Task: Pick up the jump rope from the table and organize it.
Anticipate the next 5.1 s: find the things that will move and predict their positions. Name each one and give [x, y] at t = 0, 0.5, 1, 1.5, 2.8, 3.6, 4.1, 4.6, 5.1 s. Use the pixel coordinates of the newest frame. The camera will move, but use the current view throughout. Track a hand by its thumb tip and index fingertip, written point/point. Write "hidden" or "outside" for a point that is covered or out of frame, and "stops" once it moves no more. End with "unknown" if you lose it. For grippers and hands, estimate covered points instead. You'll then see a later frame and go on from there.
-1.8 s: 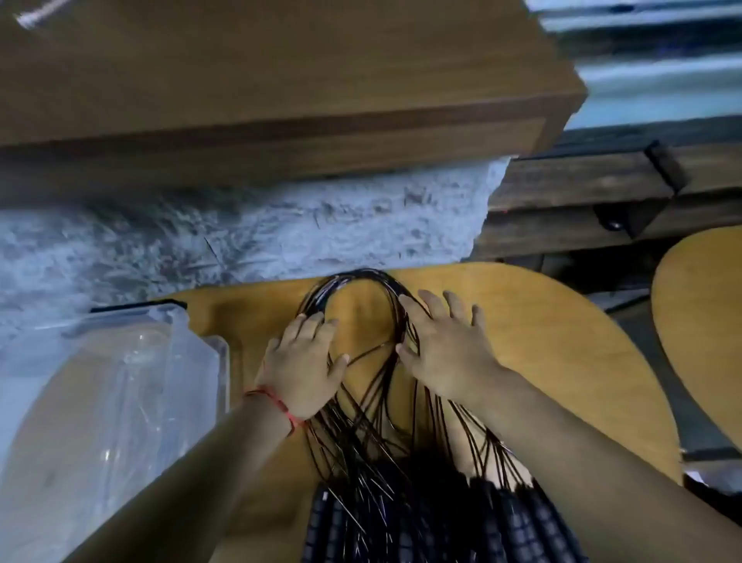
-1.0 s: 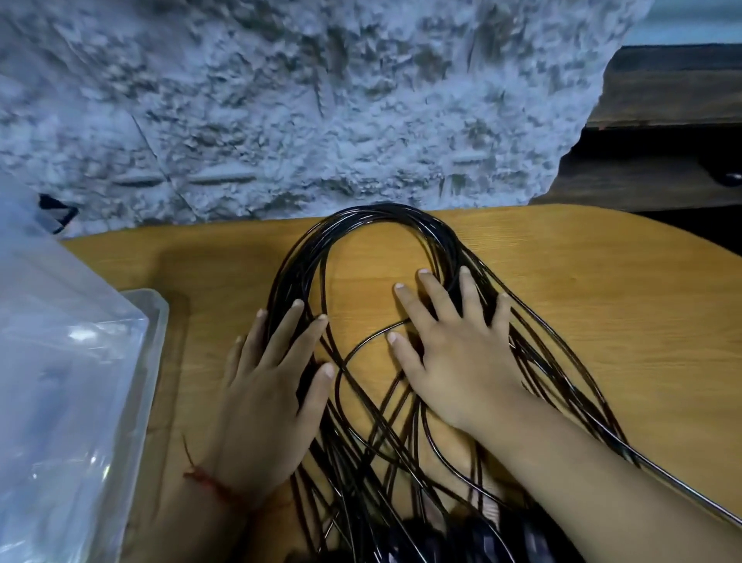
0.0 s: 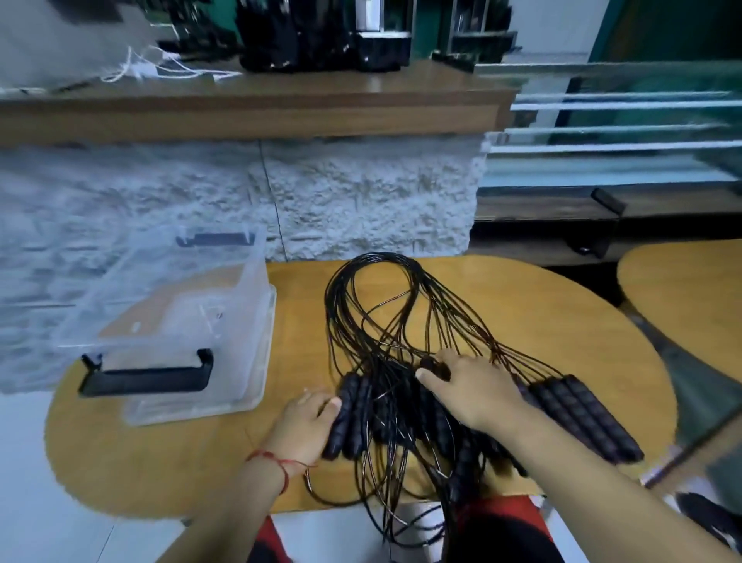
bunch of black jump ropes: [423, 371] [431, 384] [435, 387] [432, 387] [436, 395] [442, 370] [440, 366] [435, 364] [429, 372]
left hand: [337, 397]/[335, 393] [385, 407]/[364, 394] [389, 416]/[385, 409] [374, 403]/[384, 414] [341, 389]/[347, 390] [332, 243]/[355, 224] [343, 303]/[357, 276] [345, 342]/[327, 310] [335, 414]/[331, 399]
right hand: [418, 367]/[437, 353] [401, 411]/[434, 379] [390, 443]/[398, 390] [384, 442]/[367, 388] [389, 435]/[375, 411] [342, 398]/[350, 398] [343, 388]/[351, 386] [342, 391]/[351, 387] [373, 405]/[368, 391]

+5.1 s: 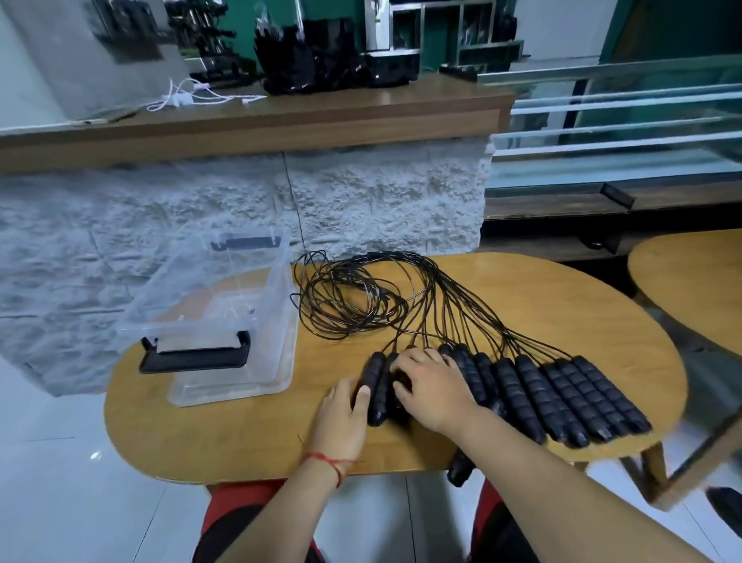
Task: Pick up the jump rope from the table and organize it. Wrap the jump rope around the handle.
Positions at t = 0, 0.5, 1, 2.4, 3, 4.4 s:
black jump rope with foam handles: [605, 395] [574, 394] [601, 396] [545, 326] [388, 397] [338, 389]
left hand: [362, 388]/[357, 377] [389, 408]/[371, 380] [505, 434]/[505, 399] [501, 321]/[519, 351] [436, 309]/[443, 331] [405, 311]/[386, 342]
right hand: [395, 378]/[391, 367] [581, 384]/[577, 374] [587, 383]/[616, 387] [523, 324]/[527, 318] [455, 290]/[425, 316] [395, 248]/[388, 280]

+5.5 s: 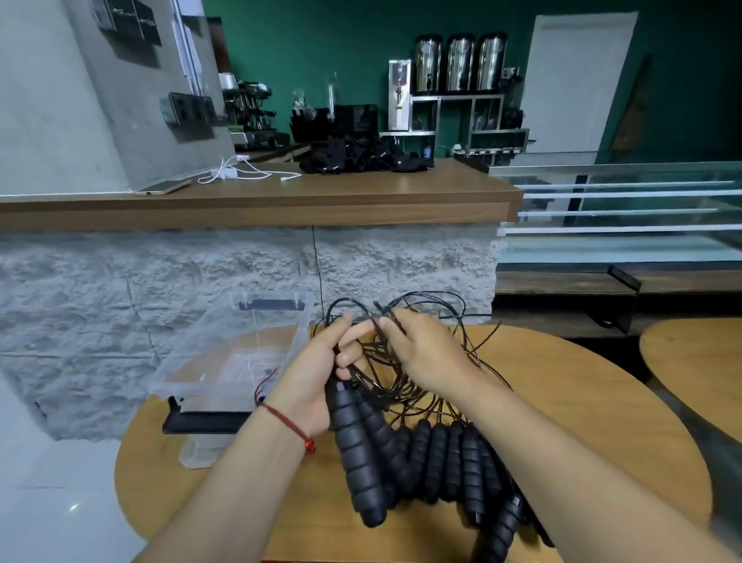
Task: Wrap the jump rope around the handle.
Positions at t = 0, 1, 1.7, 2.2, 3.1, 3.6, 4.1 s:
black jump rope with foam handles: [365, 441] [303, 481] [371, 427] [352, 438] [311, 361] [357, 389] [386, 432]
left hand: [353, 314]/[380, 326] [315, 390]/[294, 410] [376, 297]/[390, 322] [371, 317]/[362, 364] [290, 216]/[273, 271] [302, 302]/[301, 322] [330, 326]/[335, 348]
right hand: [381, 317]/[392, 341] [496, 198]/[487, 194] [372, 349]/[377, 349] [399, 319]/[385, 344] [395, 300]/[379, 296] [441, 373]/[452, 409] [423, 450]/[415, 410]

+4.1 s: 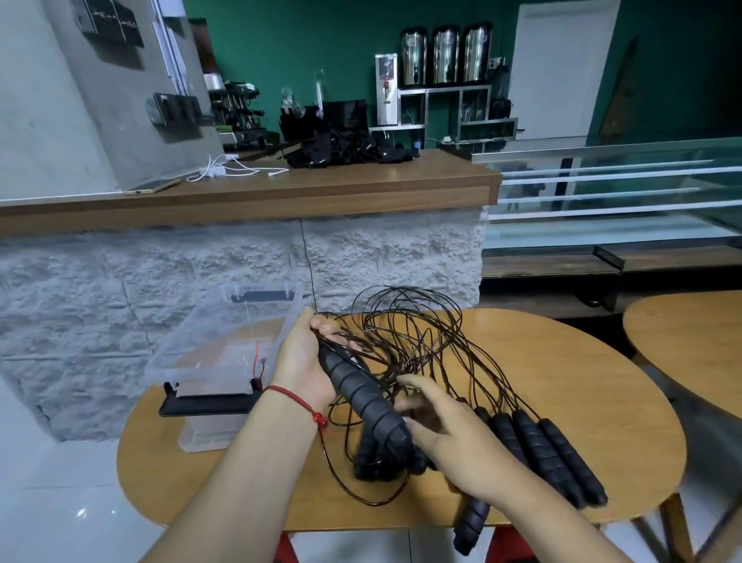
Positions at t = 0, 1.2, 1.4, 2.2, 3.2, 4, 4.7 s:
black jump rope with foam handles: [366, 400] [472, 356] [470, 381] [374, 458] [385, 508] [311, 443] [322, 442]
left hand: [312, 307]/[317, 325] [392, 247]/[381, 272] [404, 304]/[414, 343] [398, 481]/[405, 450] outside/[412, 534] [340, 429]/[343, 430] [315, 395]/[322, 416]
right hand: [401, 415]/[394, 380] [445, 361]/[479, 328] [443, 391]/[451, 378] [390, 496]/[393, 421] [413, 422]/[394, 449] [397, 501]/[413, 528] [436, 415]/[458, 429]

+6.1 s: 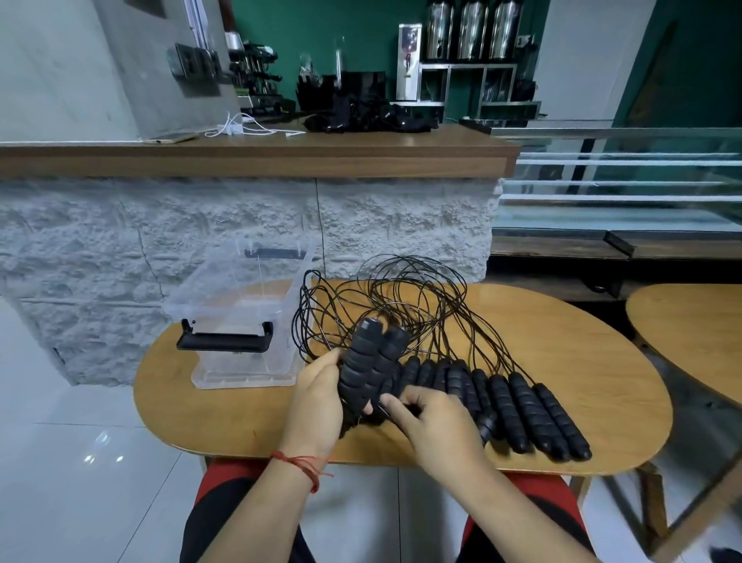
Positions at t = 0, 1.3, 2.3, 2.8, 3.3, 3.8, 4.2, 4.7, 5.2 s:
black jump rope with foam handles: [369, 369] [398, 402] [359, 372] [321, 369] [316, 351] [372, 399] [399, 412] [377, 387] [311, 363]
left hand: [342, 366]/[367, 375] [394, 392]/[370, 428] [329, 340]/[378, 367] [342, 367]/[347, 362] [343, 368]/[325, 349] [389, 395]/[382, 367] [394, 436]/[389, 385] [390, 405]/[384, 364] [320, 361]/[328, 356]
right hand: [384, 393]/[408, 420] [368, 362]/[385, 355] [377, 375]/[375, 394] [399, 389]/[408, 400] [390, 370]/[401, 368] [363, 393]/[374, 374] [376, 389]/[393, 369] [378, 370]/[393, 389] [387, 394]/[401, 406]

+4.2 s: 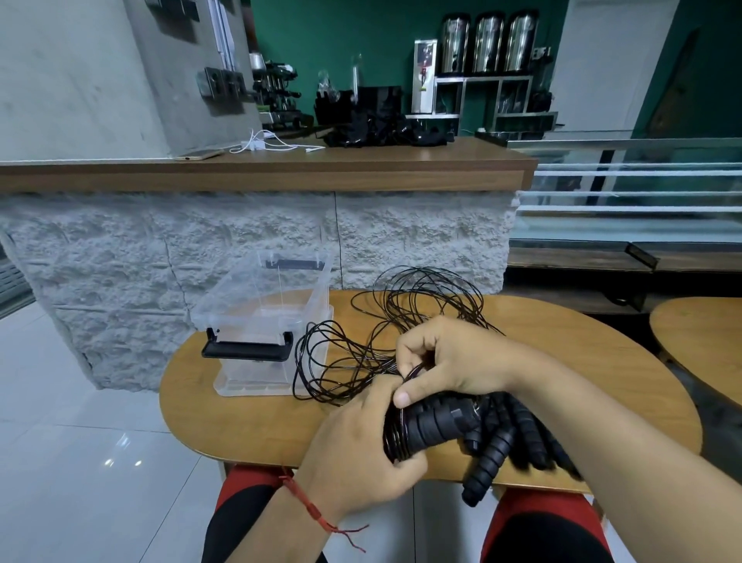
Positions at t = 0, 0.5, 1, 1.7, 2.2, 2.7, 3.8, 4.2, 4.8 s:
black jump rope with foam handles: [420, 425] [398, 399] [333, 374] [370, 374] [437, 451] [403, 484] [413, 473] [461, 546] [405, 439]
left hand: [415, 448]/[410, 397] [412, 417]/[406, 377] [342, 372]/[350, 367] [386, 388]/[371, 354] [441, 466]/[446, 415] [423, 514]/[415, 501] [430, 489]/[426, 460] outside/[471, 526] [426, 464]/[416, 430]
right hand: [397, 401]/[414, 382] [399, 382]/[414, 401] [408, 406]/[422, 418] [376, 435]/[394, 427] [405, 403]/[421, 404] [421, 471]/[423, 495] [421, 499]/[440, 492] [441, 519]/[446, 488] [438, 437]/[447, 471]

